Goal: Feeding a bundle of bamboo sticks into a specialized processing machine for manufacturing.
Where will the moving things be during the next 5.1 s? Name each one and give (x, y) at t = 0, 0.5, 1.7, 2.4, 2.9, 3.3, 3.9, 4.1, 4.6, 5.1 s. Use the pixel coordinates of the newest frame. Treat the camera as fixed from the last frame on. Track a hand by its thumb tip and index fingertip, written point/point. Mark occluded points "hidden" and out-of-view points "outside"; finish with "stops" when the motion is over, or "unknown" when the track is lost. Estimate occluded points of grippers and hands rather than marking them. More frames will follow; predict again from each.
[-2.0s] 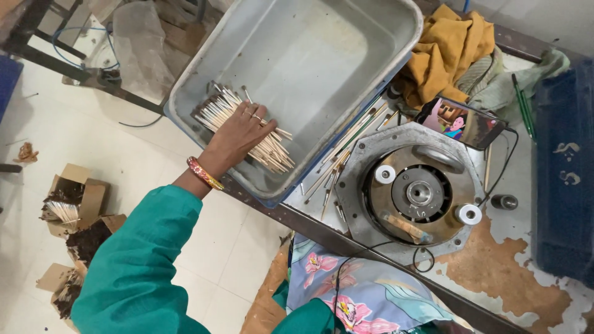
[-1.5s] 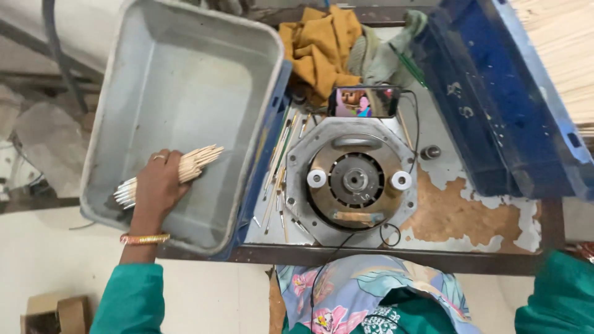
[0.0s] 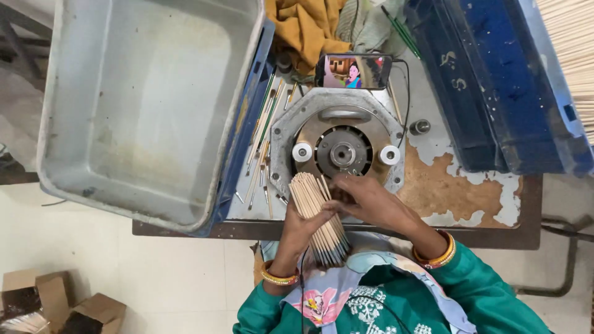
large bundle of wooden brush sticks: (318, 218) (287, 224) (291, 226) (299, 225) (307, 215) (295, 226) (295, 209) (294, 226) (301, 216) (297, 226)
small bunch of wooden brush sticks: hidden (396, 171) (342, 159) (346, 159) (328, 204) (344, 160) (368, 158) (343, 159) (345, 191) (347, 160)
left hand: (329, 210)/(322, 191) (279, 200)/(282, 199) (294, 215)/(290, 205) (302, 209)/(298, 202) (321, 219)/(318, 205) (298, 211)/(297, 204) (308, 205)/(303, 198) (293, 207)/(292, 201) (320, 211)/(317, 200) (302, 216)/(299, 209)
right hand: (328, 207)/(333, 192) (394, 164)/(387, 164) (356, 164)/(348, 151) (366, 167)/(358, 153) (343, 202)/(339, 190) (362, 168)/(353, 151) (370, 177)/(364, 161) (362, 167)/(353, 148) (360, 198)/(354, 190) (359, 170)/(351, 162)

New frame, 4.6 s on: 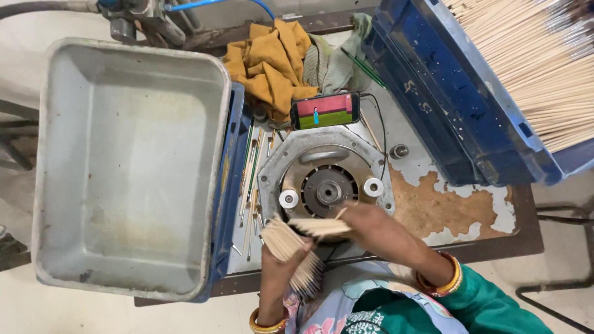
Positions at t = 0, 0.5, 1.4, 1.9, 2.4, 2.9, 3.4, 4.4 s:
large bundle of wooden brush sticks: (292, 254) (292, 263) (297, 265) (290, 268) (304, 254) (294, 269) (285, 245) (295, 263)
small bunch of wooden brush sticks: (329, 225) (327, 193) (331, 211) (325, 198) (316, 247) (324, 199) (340, 191) (327, 196)
left hand: (310, 247)/(306, 236) (295, 253)/(293, 245) (305, 250)/(300, 242) (290, 249)/(291, 245) (318, 252)/(311, 238) (295, 253)/(293, 246) (303, 241)/(299, 235) (296, 244)/(291, 236)
right hand: (344, 230)/(337, 223) (340, 201)/(330, 195) (335, 213)/(324, 199) (348, 203)/(339, 191) (334, 244)/(322, 230) (346, 198)/(333, 184) (353, 210)/(341, 192) (350, 199)/(338, 185)

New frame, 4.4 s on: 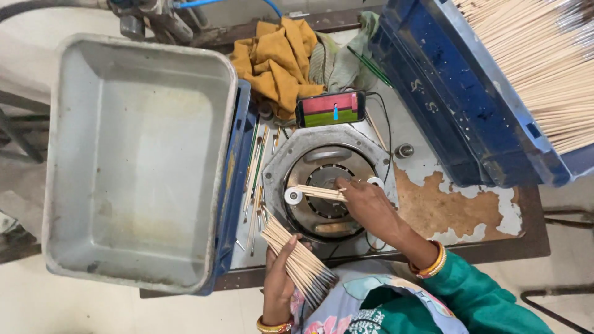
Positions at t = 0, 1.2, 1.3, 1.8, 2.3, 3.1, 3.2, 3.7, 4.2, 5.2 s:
large bundle of wooden brush sticks: (298, 260) (299, 256) (305, 250) (297, 263) (295, 249) (297, 246) (302, 260) (300, 253) (293, 263) (297, 260)
small bunch of wooden brush sticks: (329, 194) (316, 224) (319, 244) (326, 195) (336, 191) (343, 193) (329, 199) (313, 237) (326, 196) (329, 202)
left hand: (298, 241)/(294, 233) (314, 250)/(306, 236) (319, 249)/(311, 232) (299, 246)/(299, 239) (307, 241)/(303, 234) (313, 244)/(308, 234) (308, 245)/(305, 236) (315, 251)/(309, 236) (297, 248)/(297, 242) (306, 247)/(303, 239)
right hand: (353, 197)/(341, 183) (332, 230)/(326, 212) (336, 240)/(327, 229) (349, 195)/(334, 180) (355, 205)/(346, 189) (351, 213)/(342, 195) (354, 201)/(341, 183) (336, 233)/(325, 217) (346, 198)/(337, 186) (340, 207)/(329, 191)

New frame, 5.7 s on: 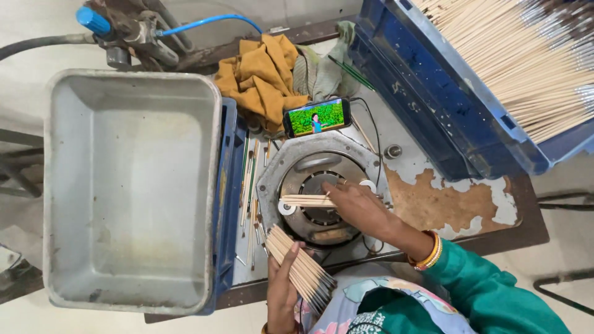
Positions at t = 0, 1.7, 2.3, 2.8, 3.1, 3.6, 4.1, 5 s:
large bundle of wooden brush sticks: (300, 267) (269, 266) (295, 266) (292, 268) (294, 262) (294, 267) (288, 255) (293, 255)
small bunch of wooden brush sticks: (317, 200) (298, 205) (318, 243) (310, 203) (307, 250) (315, 202) (335, 211) (328, 204)
left hand: (298, 249)/(296, 244) (263, 250)/(266, 246) (314, 256)/(309, 242) (294, 258)/(291, 249) (310, 260)/(302, 246) (292, 252)/(293, 245) (303, 251)/(298, 238) (303, 243)/(301, 241)
right hand: (340, 201)/(326, 186) (317, 204)/(309, 194) (329, 247)/(322, 237) (329, 204)/(317, 193) (314, 251)/(311, 238) (332, 205)/(320, 188) (339, 227)/(328, 211) (338, 213)/(331, 199)

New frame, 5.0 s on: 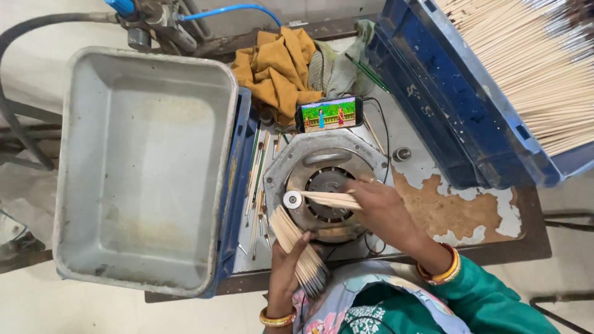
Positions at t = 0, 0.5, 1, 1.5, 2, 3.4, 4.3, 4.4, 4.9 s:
large bundle of wooden brush sticks: (298, 249) (297, 259) (304, 260) (302, 259) (297, 257) (303, 260) (293, 253) stops
small bunch of wooden brush sticks: (338, 199) (320, 216) (328, 199) (328, 237) (323, 197) (332, 201) (328, 197) (329, 198) (328, 218)
left hand: (309, 238)/(306, 235) (309, 250)/(302, 237) (305, 244)/(302, 237) (320, 255)/(316, 238) (308, 252)/(305, 244) stops
right hand: (347, 209)/(341, 195) (328, 222)/(319, 206) (345, 200)/(336, 187) (337, 242)/(331, 230) (338, 201)/(327, 188) (349, 201)/(339, 188) (345, 201)/(334, 184) (344, 206)/(337, 190) (326, 241)/(321, 230)

